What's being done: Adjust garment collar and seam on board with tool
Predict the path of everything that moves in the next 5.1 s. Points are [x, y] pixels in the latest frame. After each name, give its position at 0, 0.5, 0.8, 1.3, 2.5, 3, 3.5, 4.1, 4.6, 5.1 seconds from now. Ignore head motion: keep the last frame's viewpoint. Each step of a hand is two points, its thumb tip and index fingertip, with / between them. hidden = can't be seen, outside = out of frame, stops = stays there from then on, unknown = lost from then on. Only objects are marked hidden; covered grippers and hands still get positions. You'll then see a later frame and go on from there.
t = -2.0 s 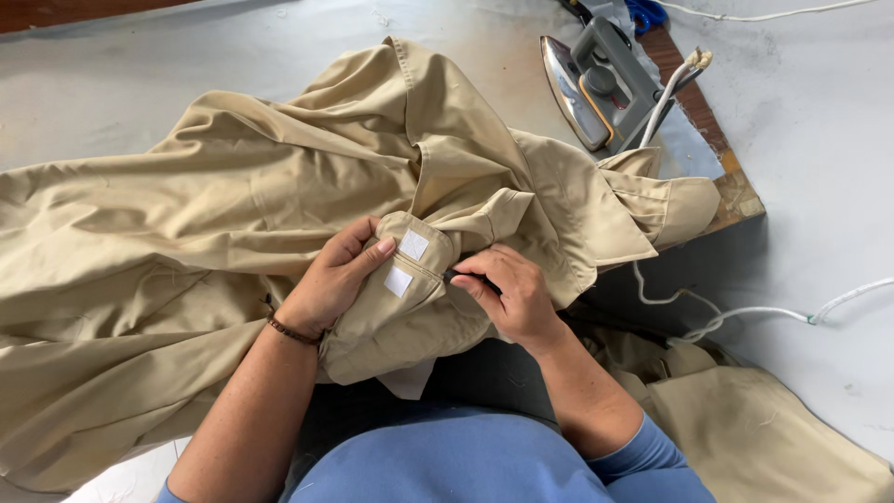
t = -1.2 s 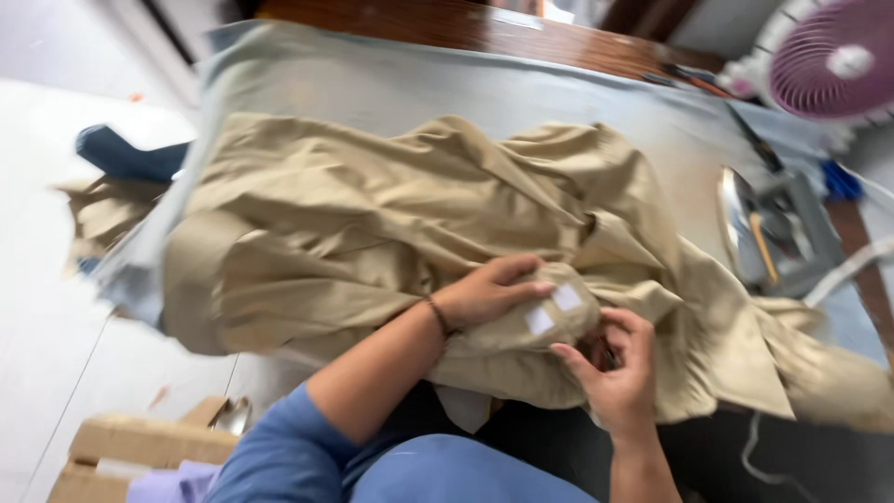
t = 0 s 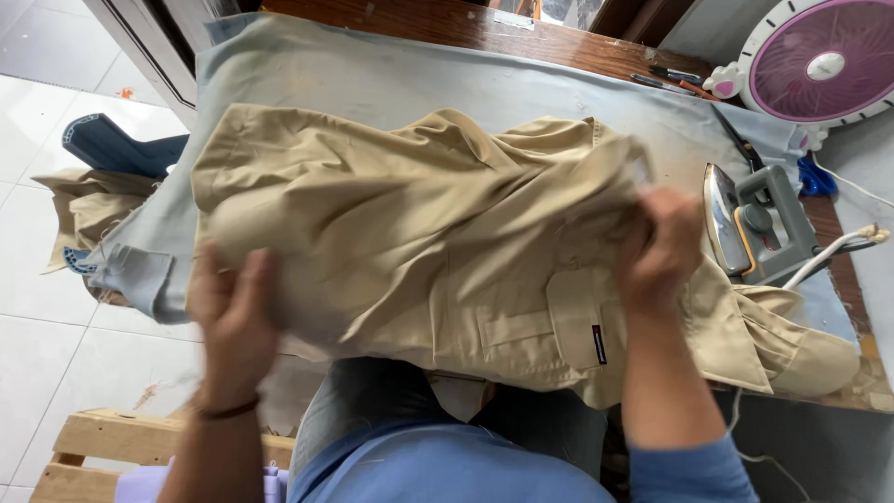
beige work shirt: [475, 251] [453, 231] [452, 229] [450, 227] [454, 233] stops
small black thread snips: [518, 298] [528, 282] [508, 284] hidden [508, 296] [517, 299] [540, 296] [522, 319] [517, 362] [510, 313]
left hand: [258, 259]/[249, 263] [456, 278]/[466, 266] [447, 292]/[463, 290] [457, 290]/[460, 277] [469, 305]/[467, 286] [476, 306]/[475, 290] [449, 307]/[456, 298] [465, 325]/[460, 310] [465, 321]/[464, 319] [467, 318]/[456, 292]
right hand: [649, 212]/[643, 200] [476, 294]/[497, 263] [485, 270]/[483, 274] [539, 302]/[528, 257] [499, 303]/[505, 287] [504, 301]/[507, 293] [496, 288]/[495, 291] [488, 311]/[486, 303] [507, 329]/[504, 321] [511, 328]/[516, 304]

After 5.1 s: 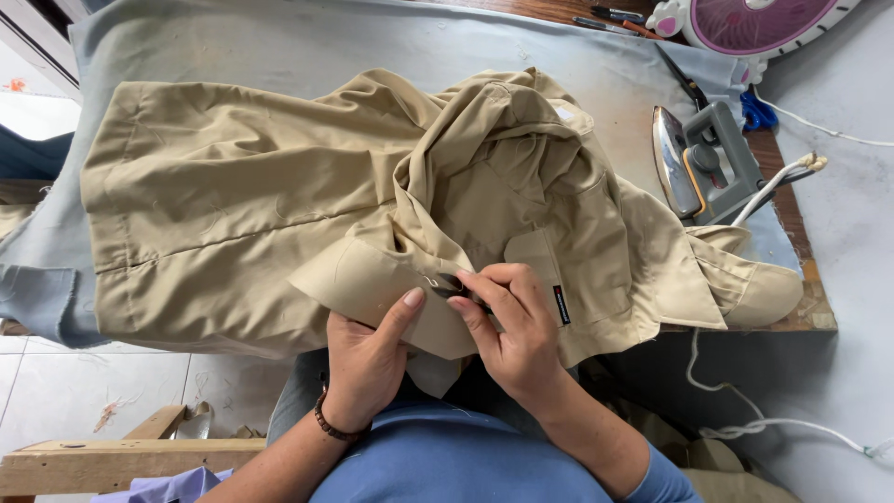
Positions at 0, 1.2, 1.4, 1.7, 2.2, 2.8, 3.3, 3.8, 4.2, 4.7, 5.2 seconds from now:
beige work shirt: [391, 210] [392, 212] [393, 211] [396, 211] [399, 214] [396, 217] [396, 214] [398, 212] [409, 219] [402, 222] [398, 228]
small black thread snips: [458, 291] [478, 308] [506, 287] [502, 314] [481, 306] [469, 301] [521, 308] [552, 280] [574, 262] [581, 252] [553, 205]
left hand: [416, 301]/[402, 275] [448, 348]/[451, 342] [456, 353]/[456, 344] [409, 308]/[430, 319] [438, 326]/[445, 319] [436, 328]/[441, 321] [449, 351]/[442, 347] [445, 346]/[411, 372] [417, 249]/[335, 197] [381, 220]/[400, 225] [237, 196]/[257, 195]
right hand: [461, 306]/[463, 280] [420, 332]/[434, 274] [471, 277]/[466, 281] [493, 329]/[466, 279] [478, 325]/[483, 298] [470, 316]/[473, 299] [496, 335]/[493, 281] [438, 415]/[478, 330] [537, 244]/[534, 246] [542, 234]/[538, 242] [512, 194]/[528, 195]

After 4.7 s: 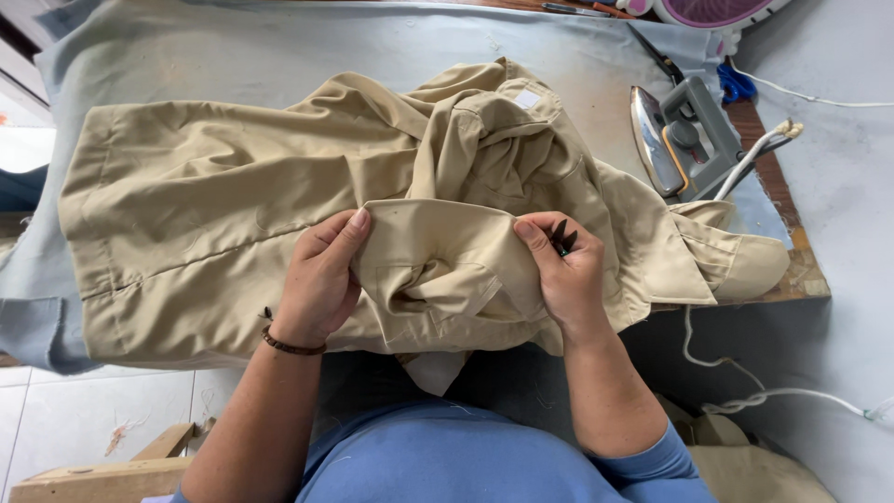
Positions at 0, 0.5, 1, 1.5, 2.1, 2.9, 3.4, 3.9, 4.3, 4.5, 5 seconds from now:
beige work shirt: [384, 224] [380, 230] [389, 222] [386, 240] [381, 241] [395, 224] [396, 216] [418, 112] [406, 133] [426, 136] [427, 127]
small black thread snips: [562, 239] [532, 194] [613, 177] [416, 202] [421, 204] [434, 198] [465, 171] [505, 138] [540, 107] [486, 194] outside
left hand: [362, 223]/[383, 227] [214, 211]/[234, 209] [147, 175]/[63, 138] [354, 290]/[327, 235] [241, 297]/[212, 256] [126, 173]/[100, 138] [194, 207]/[190, 201] unknown
right hand: [521, 224]/[518, 233] [490, 187]/[506, 187] [591, 161]/[590, 193] [420, 225]/[396, 181] [420, 216]/[406, 181] [455, 202]/[441, 183] [458, 113]/[453, 49] [594, 9]/outside [506, 97]/[504, 81] [488, 208]/[487, 167] [601, 5]/[604, 0]

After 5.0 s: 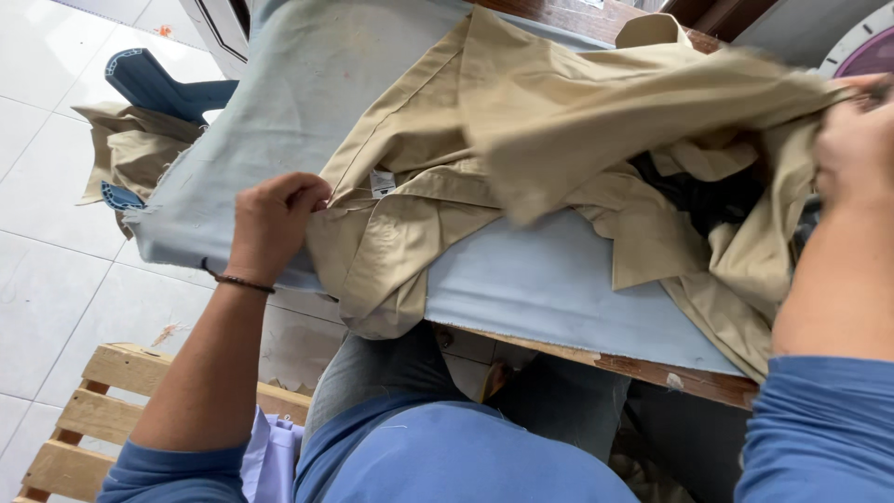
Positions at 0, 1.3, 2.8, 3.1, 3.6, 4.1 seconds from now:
beige work shirt: [573, 154] [556, 206] [553, 200] [560, 204] [569, 207] [558, 225]
small black thread snips: [866, 95] [576, 295] [491, 303] [487, 304] [658, 295] [682, 368]
left hand: [323, 194]/[327, 197] [385, 334]/[381, 328] [375, 306]/[375, 300] [406, 324]/[407, 314] [407, 320]/[407, 313] [302, 266]/[311, 269]
right hand: [785, 88]/[790, 84] [553, 331]/[534, 277] [451, 319]/[462, 290] [460, 313]/[467, 296] [623, 295]/[635, 284] [648, 356]/[664, 355]

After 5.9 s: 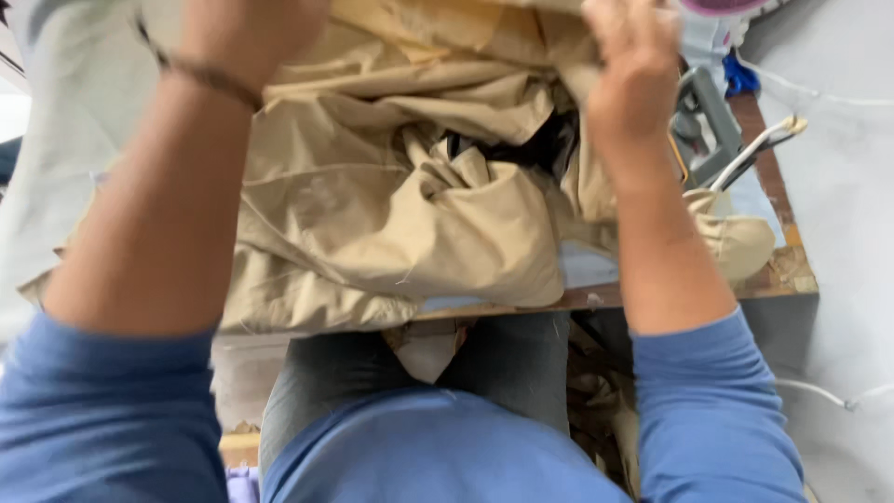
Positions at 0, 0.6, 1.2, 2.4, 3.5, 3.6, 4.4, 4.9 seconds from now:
beige work shirt: [419, 182] [369, 161] [408, 153] [405, 152] [406, 143] [401, 143] [405, 154] [410, 140]
small black thread snips: hidden hidden [564, 202] [513, 227] [498, 208] [496, 205] [513, 222] [509, 209]
right hand: [608, 69]/[590, 27] [496, 29]/[491, 37] [559, 212]/[560, 186] [491, 234]/[509, 218] [455, 191]/[454, 185] [483, 208]/[485, 197] [486, 229]/[509, 207] [488, 216]/[495, 189]

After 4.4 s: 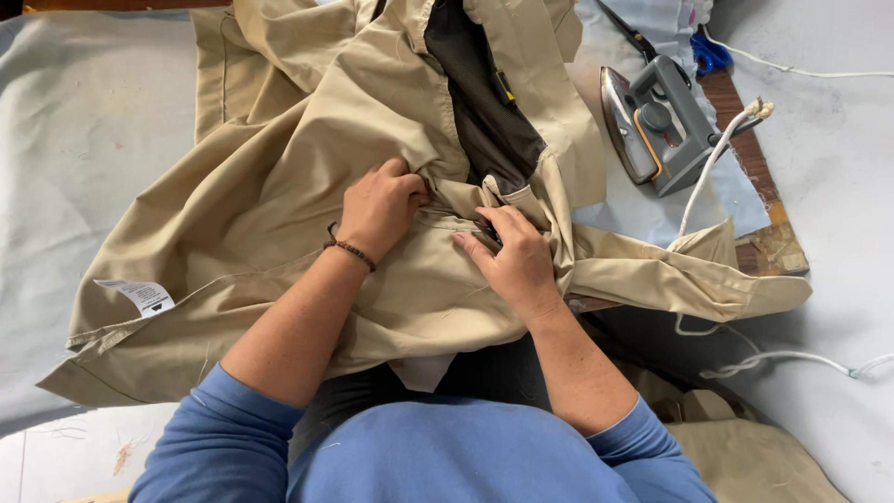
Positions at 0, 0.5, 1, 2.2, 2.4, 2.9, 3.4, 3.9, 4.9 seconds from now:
beige work shirt: [370, 175] [371, 163] [360, 161] [379, 191] [376, 192] [379, 185] [379, 188] [378, 183] [377, 176]
small black thread snips: [485, 235] [477, 224] [428, 197] [477, 219] [475, 217] [476, 221] [475, 223] [476, 223] [474, 232]
left hand: [425, 205]/[420, 204] [415, 186]/[409, 187] [417, 189]/[409, 191] unknown
right hand: [458, 244]/[480, 219] [457, 233]/[461, 205] [428, 215]/[431, 203] [457, 227]/[467, 212] [456, 225]/[469, 213] [457, 226]/[467, 218] [455, 228]/[463, 219] [457, 228]/[467, 216] [451, 248]/[464, 215]

